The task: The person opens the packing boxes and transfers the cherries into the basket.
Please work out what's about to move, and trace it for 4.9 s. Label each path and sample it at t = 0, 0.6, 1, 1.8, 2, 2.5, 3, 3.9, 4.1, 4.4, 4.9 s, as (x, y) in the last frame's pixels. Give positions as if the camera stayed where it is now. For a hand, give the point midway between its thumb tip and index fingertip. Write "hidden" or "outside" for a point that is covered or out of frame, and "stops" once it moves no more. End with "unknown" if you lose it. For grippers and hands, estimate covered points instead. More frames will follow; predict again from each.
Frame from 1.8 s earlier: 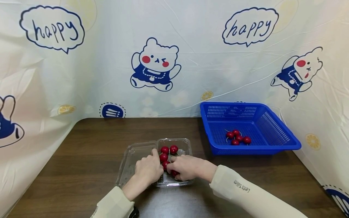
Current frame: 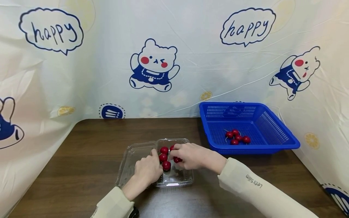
red cherry: (177, 159) (180, 153) (184, 144) (196, 129) (201, 125) (210, 119) (223, 115) (235, 120) (235, 122) (236, 125) (237, 130)
right hand: (169, 163) (172, 157) (175, 147) (187, 133) (191, 128) (201, 121) (214, 117) (226, 123) (227, 125) (228, 128) (230, 131)

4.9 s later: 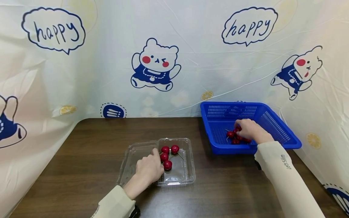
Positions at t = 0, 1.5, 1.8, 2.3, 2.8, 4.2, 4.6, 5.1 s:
right hand: (231, 131) (230, 133) (231, 131) (229, 129) (222, 124) (185, 129) (179, 135) (172, 145)

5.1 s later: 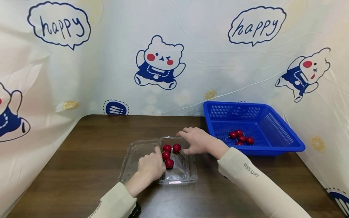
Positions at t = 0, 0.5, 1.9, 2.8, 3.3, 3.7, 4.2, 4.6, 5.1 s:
red cherry: (177, 148) (177, 148) hidden hidden hidden hidden (179, 141) (184, 134) (194, 125)
right hand: (175, 144) (173, 149) (172, 155) (171, 156) (171, 154) (170, 153) (173, 143) (177, 136) (186, 127)

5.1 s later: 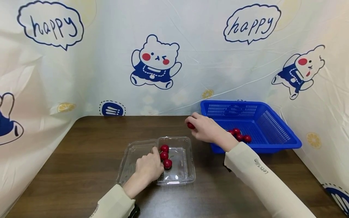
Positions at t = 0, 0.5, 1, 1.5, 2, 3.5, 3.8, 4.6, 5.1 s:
red cherry: (191, 125) (198, 121) (209, 116) (217, 113) (221, 117) (229, 129) (229, 130) (224, 140) (224, 140)
right hand: (184, 127) (191, 124) (201, 118) (209, 116) (214, 119) (223, 134) (223, 135) (224, 135) (225, 133)

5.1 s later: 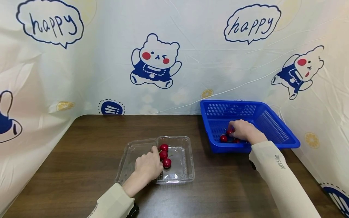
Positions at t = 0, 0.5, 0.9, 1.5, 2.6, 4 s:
right hand: (225, 132) (223, 128) (219, 126) (212, 122) (188, 124) (162, 144)

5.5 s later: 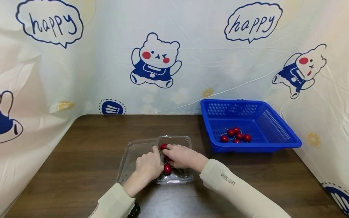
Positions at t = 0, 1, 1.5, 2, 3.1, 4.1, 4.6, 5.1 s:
red cherry: (167, 158) (167, 159) (169, 156) (172, 151) (181, 136) (197, 121) (206, 119) (219, 116)
right hand: (162, 159) (162, 159) (164, 157) (165, 154) (173, 139) (188, 124) (198, 121) (210, 118)

